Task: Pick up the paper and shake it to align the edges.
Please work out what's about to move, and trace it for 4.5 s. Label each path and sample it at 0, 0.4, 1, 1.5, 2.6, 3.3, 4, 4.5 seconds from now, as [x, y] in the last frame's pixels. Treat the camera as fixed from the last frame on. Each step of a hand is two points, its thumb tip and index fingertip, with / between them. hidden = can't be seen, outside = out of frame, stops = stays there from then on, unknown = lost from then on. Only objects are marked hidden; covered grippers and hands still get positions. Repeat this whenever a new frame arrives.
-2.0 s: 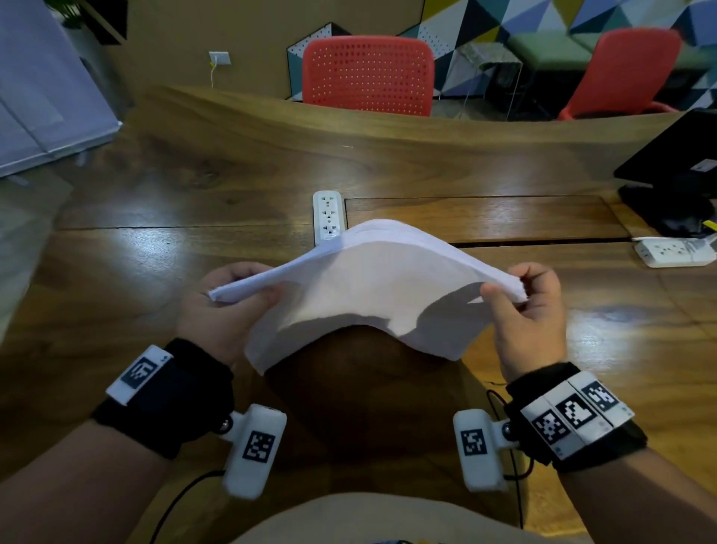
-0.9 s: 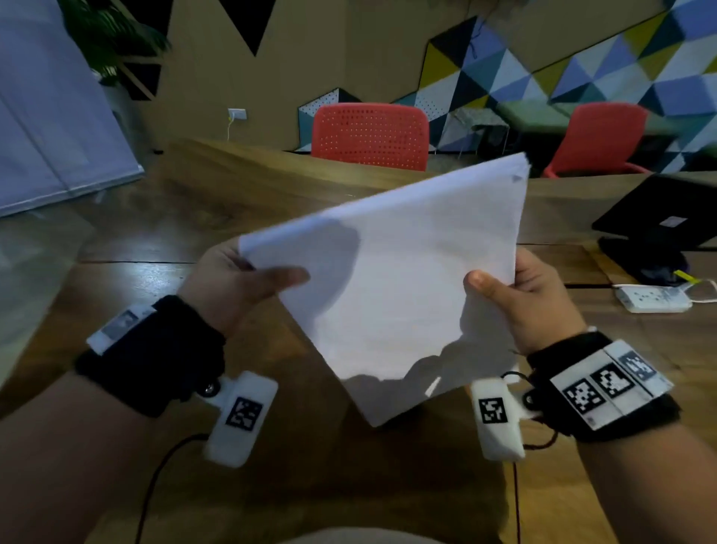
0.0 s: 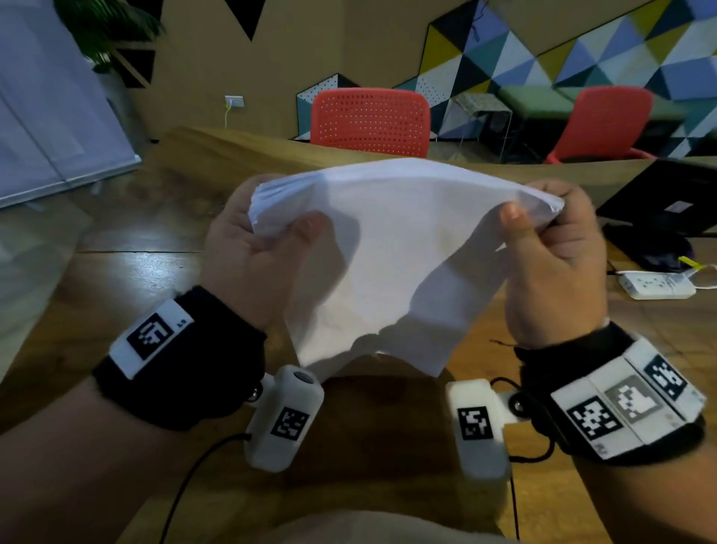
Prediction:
stack of white paper: [392, 264] [388, 280] [385, 283] [387, 289] [398, 292] [434, 224] [409, 292] [403, 307]
left hand: [323, 208]/[313, 192] [293, 186]/[306, 188] [323, 194]/[319, 213] [306, 189]/[315, 209] [370, 242]/[348, 229] [374, 217]/[365, 229] [364, 283]/[350, 286] [394, 283]/[393, 289]
right hand: [500, 204]/[515, 200] [513, 223]/[511, 210] [522, 220]/[516, 232] [515, 216]/[518, 223] [520, 217]/[521, 231] [499, 217]/[520, 197] [457, 298]/[464, 278] [422, 249]/[435, 168]

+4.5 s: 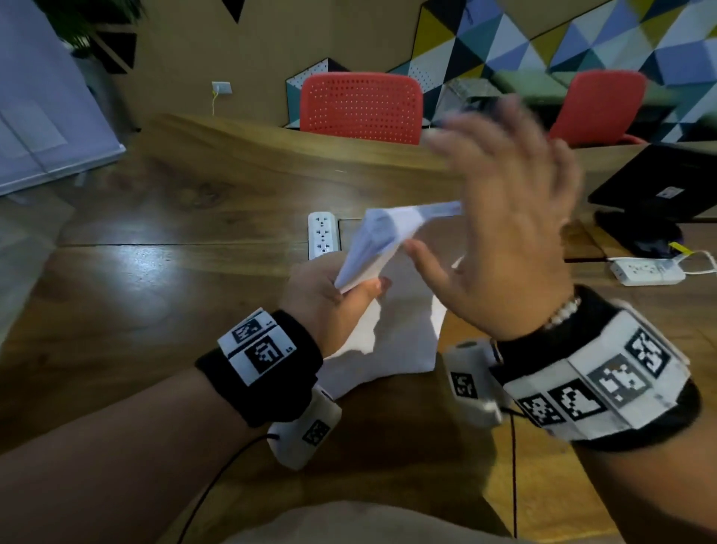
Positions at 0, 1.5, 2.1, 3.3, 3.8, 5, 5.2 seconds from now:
stack of white paper: [392, 297] [374, 290] [370, 314] [366, 247] [362, 273] [350, 367] [352, 366]
left hand: [382, 273]/[381, 279] [264, 292]/[270, 281] [271, 309]/[275, 302] [290, 269]/[292, 282] [312, 294]/[295, 286] [293, 351]/[298, 358] [295, 343]/[301, 348]
right hand: [410, 238]/[422, 152] [467, 292]/[476, 273] [477, 309]/[511, 281] [433, 263]/[434, 252] [420, 309]/[425, 283] [404, 357]/[403, 351] [409, 358]/[419, 347]

